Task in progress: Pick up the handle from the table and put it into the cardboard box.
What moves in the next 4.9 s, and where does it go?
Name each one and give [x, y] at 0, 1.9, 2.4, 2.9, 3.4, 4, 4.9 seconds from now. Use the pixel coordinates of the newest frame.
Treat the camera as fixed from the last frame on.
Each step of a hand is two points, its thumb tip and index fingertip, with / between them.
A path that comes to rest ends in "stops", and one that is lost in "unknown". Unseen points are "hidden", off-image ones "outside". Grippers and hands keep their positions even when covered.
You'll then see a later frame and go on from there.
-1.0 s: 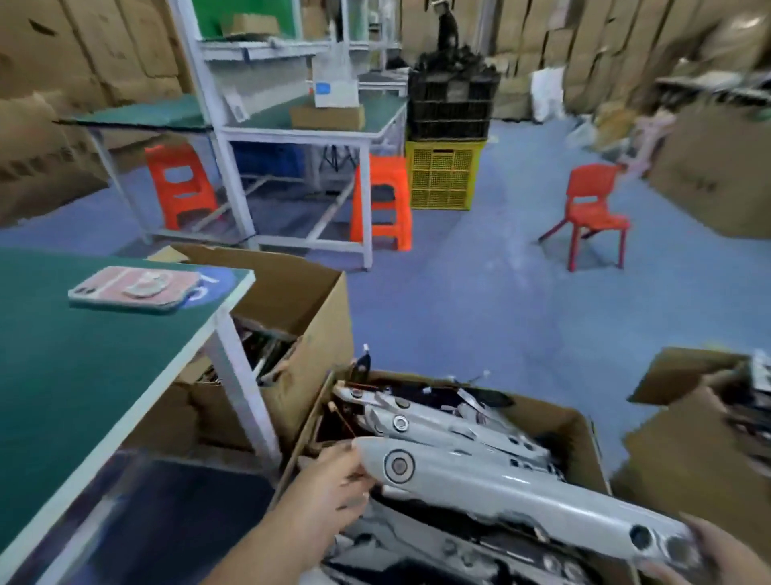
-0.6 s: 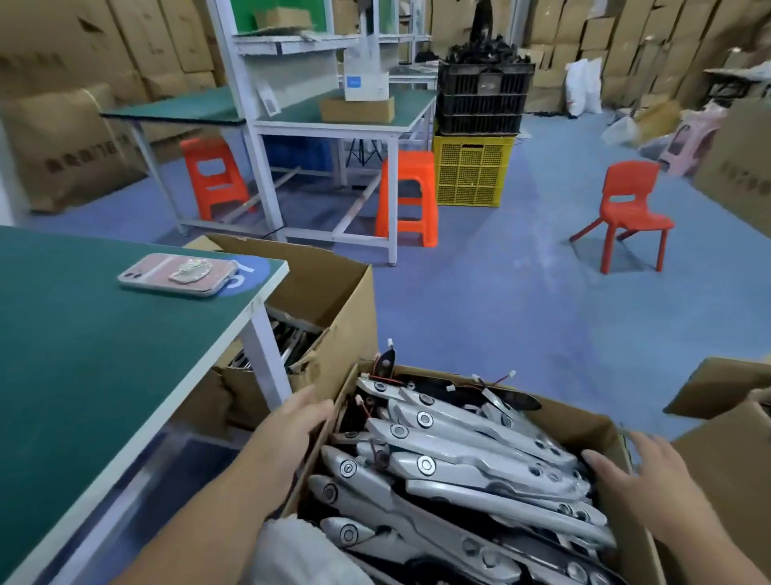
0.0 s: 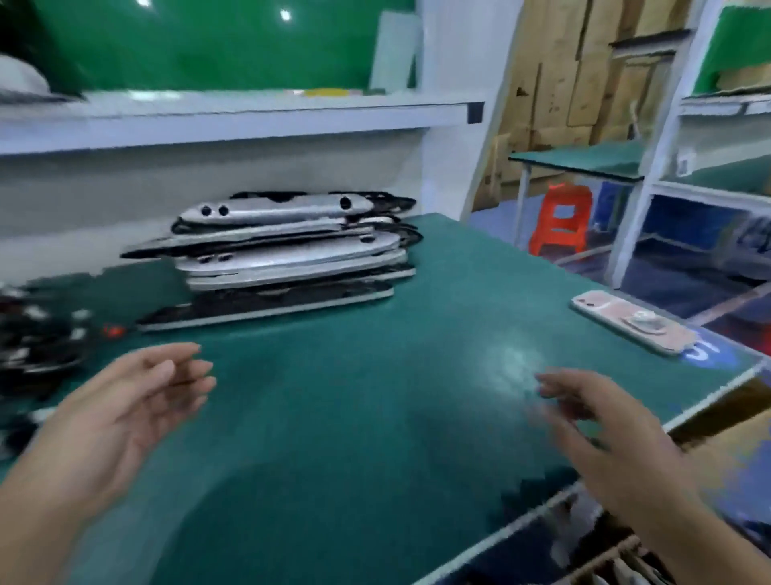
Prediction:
silver handle: [271, 306] [323, 375] [325, 355] [303, 360] [267, 366] [258, 367] [289, 383]
round push button with wire: hidden hidden hidden outside [38, 375] [117, 381] [168, 385]
left hand: [165, 369]/[197, 353] [8, 445]/outside unknown
right hand: [535, 408]/[530, 385] [341, 388]/[361, 346] [343, 375]/[372, 336] [330, 384]/[358, 337] [310, 390]/[345, 337] [314, 393]/[345, 340] [165, 401]/[140, 368]

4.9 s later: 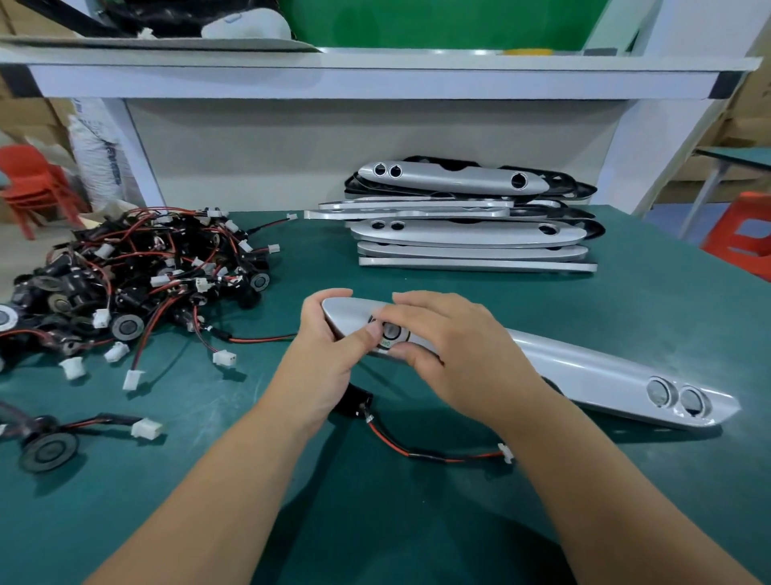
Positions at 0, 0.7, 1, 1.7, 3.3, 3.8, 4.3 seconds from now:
silver handle: [536, 364] [545, 368] [546, 369] [569, 372] [532, 360] hidden hidden
round push button with wire: [390, 330] [386, 340] [387, 340] [405, 347] [382, 342] hidden hidden
left hand: [377, 320]/[355, 293] [379, 329]/[353, 304] [348, 311]/[356, 313] [369, 308]/[373, 322] [379, 323]/[353, 307] unknown
right hand: [390, 345]/[372, 308] [391, 335]/[441, 343] [382, 357]/[430, 337] [397, 357]/[443, 341] [668, 435]/[706, 371] unknown

